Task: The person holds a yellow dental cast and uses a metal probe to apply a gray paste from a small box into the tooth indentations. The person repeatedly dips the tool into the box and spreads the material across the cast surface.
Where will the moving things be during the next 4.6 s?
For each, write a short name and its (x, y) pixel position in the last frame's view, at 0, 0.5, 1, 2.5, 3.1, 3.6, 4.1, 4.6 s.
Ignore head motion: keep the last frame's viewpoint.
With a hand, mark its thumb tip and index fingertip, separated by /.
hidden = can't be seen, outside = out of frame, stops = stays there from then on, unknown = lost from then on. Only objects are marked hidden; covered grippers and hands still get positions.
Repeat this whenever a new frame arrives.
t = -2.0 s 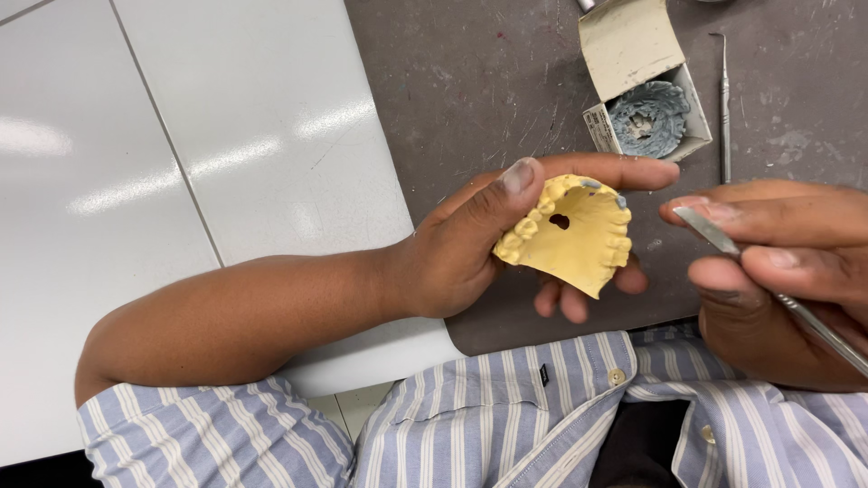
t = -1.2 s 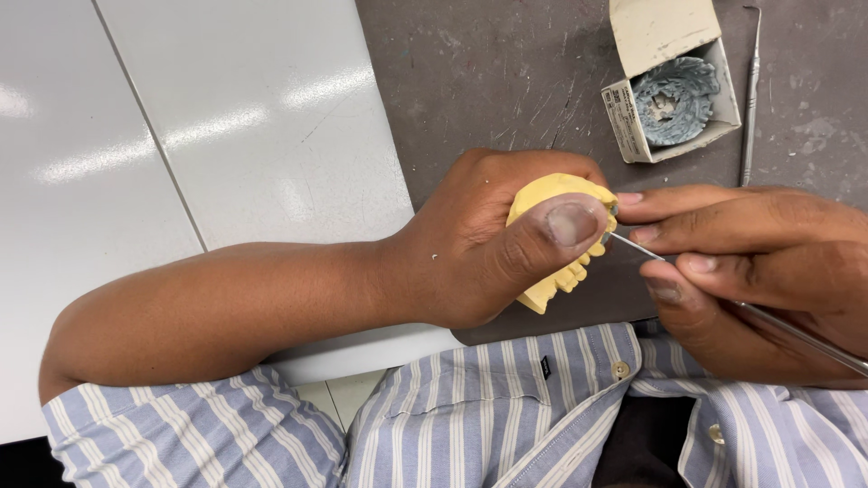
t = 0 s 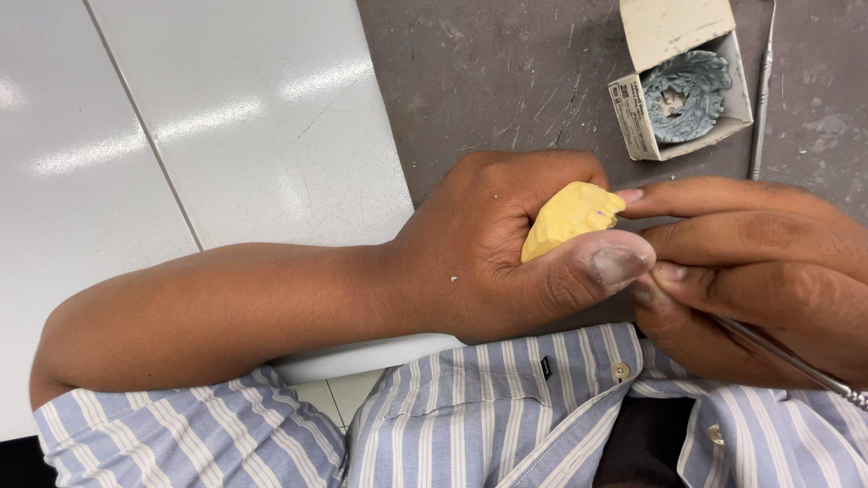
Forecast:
yellow dental cast: (570, 225) (568, 229) (568, 230) (567, 241) (566, 244) (564, 244) (555, 214) (609, 204)
metal wax carving tool with flat blade: (746, 332) (748, 326) (749, 333) (747, 329) (750, 336) (771, 316) (821, 289) (838, 265)
left hand: (635, 275)/(592, 253) (612, 283)/(590, 254) (610, 286)/(597, 251) (594, 295)/(602, 255) (595, 284)/(602, 259) (555, 216)/(622, 215) (519, 157)/(625, 180) (545, 214)/(631, 133)
right hand: (634, 287)/(664, 266) (638, 289)/(654, 267) (633, 286)/(669, 266) (628, 292)/(654, 275) (644, 301)/(663, 284) (683, 305)/(721, 267) (728, 267)/(800, 231) (762, 233)/(831, 180)

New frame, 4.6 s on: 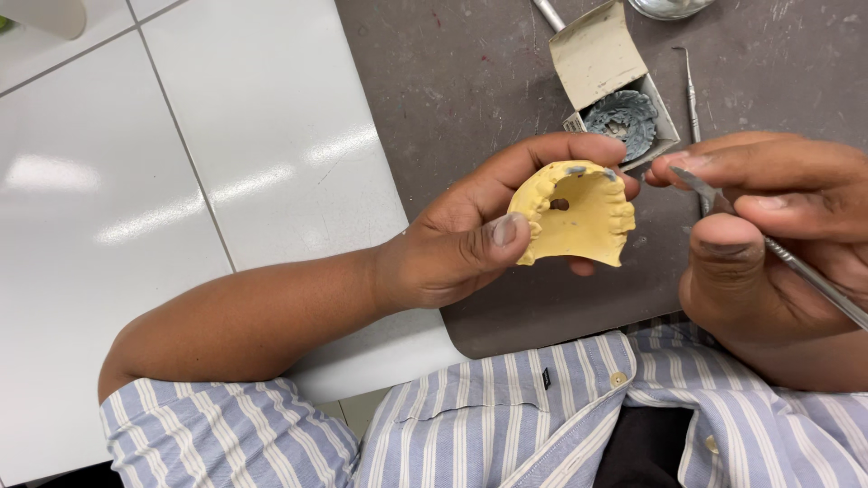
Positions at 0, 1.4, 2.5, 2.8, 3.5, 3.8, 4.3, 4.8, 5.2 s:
yellow dental cast: (574, 214) (605, 219) (577, 224) (578, 225) (577, 225) (574, 227) (575, 232) stops
metal wax carving tool with flat blade: (776, 249) (758, 264) (728, 323) (730, 326) (731, 333) (730, 334) (733, 323) (727, 326) (733, 312)
left hand: (513, 221)/(592, 157) (560, 278)/(595, 175) (578, 255)/(574, 230) (589, 259)/(579, 233) (591, 265)/(583, 239) (587, 269)/(583, 239) (585, 276)/(580, 244) (580, 271)/(578, 245) (588, 284)/(580, 227)
right hand: (708, 229)/(757, 179) (681, 253)/(731, 207) (668, 302)/(658, 284) (669, 310)/(654, 294) (654, 316)/(653, 293) (635, 312)/(658, 290) (659, 296)/(686, 289) (646, 310)/(651, 295) (653, 294)/(672, 280)

